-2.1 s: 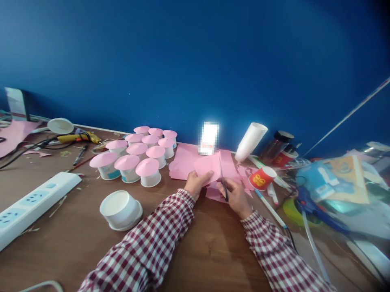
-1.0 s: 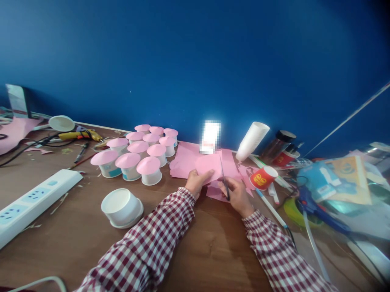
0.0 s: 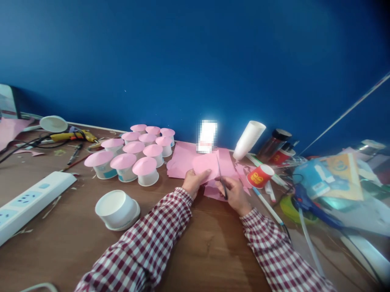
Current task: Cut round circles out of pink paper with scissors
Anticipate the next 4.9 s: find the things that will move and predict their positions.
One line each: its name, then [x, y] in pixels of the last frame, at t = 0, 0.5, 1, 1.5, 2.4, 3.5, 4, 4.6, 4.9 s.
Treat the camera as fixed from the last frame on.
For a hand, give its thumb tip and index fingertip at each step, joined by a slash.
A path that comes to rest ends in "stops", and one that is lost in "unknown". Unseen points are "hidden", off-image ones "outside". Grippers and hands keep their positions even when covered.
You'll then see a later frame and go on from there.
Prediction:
black-handled scissors: [221, 178] [221, 178] [221, 179] [221, 178] [221, 178] [231, 173] [235, 174] [229, 174] [229, 179]
rounded pink paper piece: [205, 164] [205, 164] [205, 165] [205, 164] [205, 164] [195, 166] [186, 166] hidden hidden
square pink paper piece: hidden hidden hidden hidden hidden [219, 172] [218, 169] [195, 160] [195, 161]
left hand: [212, 169]/[209, 170] [212, 170]/[210, 170] [212, 170]/[209, 170] [212, 170]/[209, 169] [212, 170]/[209, 169] [216, 177]/[208, 168] [225, 179]/[220, 175] [200, 164]/[195, 165] [200, 164]/[196, 166]
right hand: [217, 183]/[214, 181] [216, 183]/[214, 181] [216, 183]/[215, 182] [216, 184]/[216, 183] [217, 185]/[215, 182] [223, 177]/[226, 171] [227, 174]/[229, 173] [229, 181]/[228, 174] [229, 188]/[229, 177]

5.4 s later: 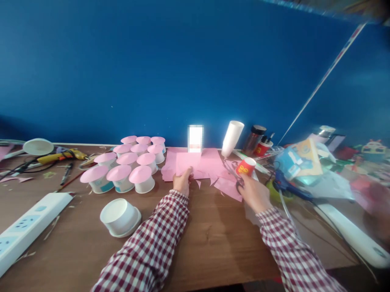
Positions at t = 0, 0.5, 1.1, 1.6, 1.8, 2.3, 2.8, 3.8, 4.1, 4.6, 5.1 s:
black-handled scissors: [236, 176] [204, 176] [206, 174] [205, 178] [201, 180] [203, 183] [204, 184] [200, 179] stops
square pink paper piece: [188, 164] [187, 164] [188, 164] [190, 160] [191, 161] [189, 160] [190, 160] [181, 161] stops
left hand: [192, 165]/[190, 169] [192, 166]/[190, 169] [193, 166]/[189, 168] [195, 166]/[195, 168] [195, 167]/[196, 168] [193, 166]/[193, 168] [193, 166]/[195, 168] [187, 165]/[185, 165] [185, 164]/[183, 164] [185, 164]/[183, 165] [188, 165]/[186, 166]
right hand: [240, 185]/[238, 176] [200, 181]/[206, 177] [202, 179]/[208, 178] [200, 181]/[206, 181] [198, 186]/[204, 180] [199, 187]/[201, 181] [203, 189]/[200, 180] [196, 185]/[196, 181] stops

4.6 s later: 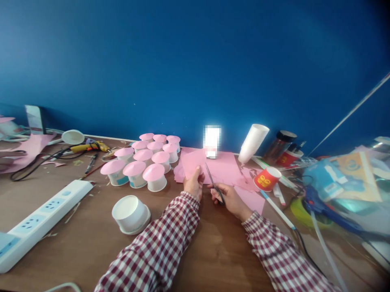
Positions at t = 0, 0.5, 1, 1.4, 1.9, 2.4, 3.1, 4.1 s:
black-handled scissors: [214, 185] [214, 185] [221, 181] stops
square pink paper piece: [194, 162] [195, 163] [207, 167] stops
left hand: [199, 167]/[197, 167] [202, 168]/[200, 168] [213, 172]/[209, 174] [213, 172]/[210, 175] [215, 174]/[212, 177] stops
right hand: [211, 190]/[208, 188] [210, 190]/[208, 188] [217, 182]/[214, 182] [217, 183]/[214, 181] [216, 184]/[213, 184] stops

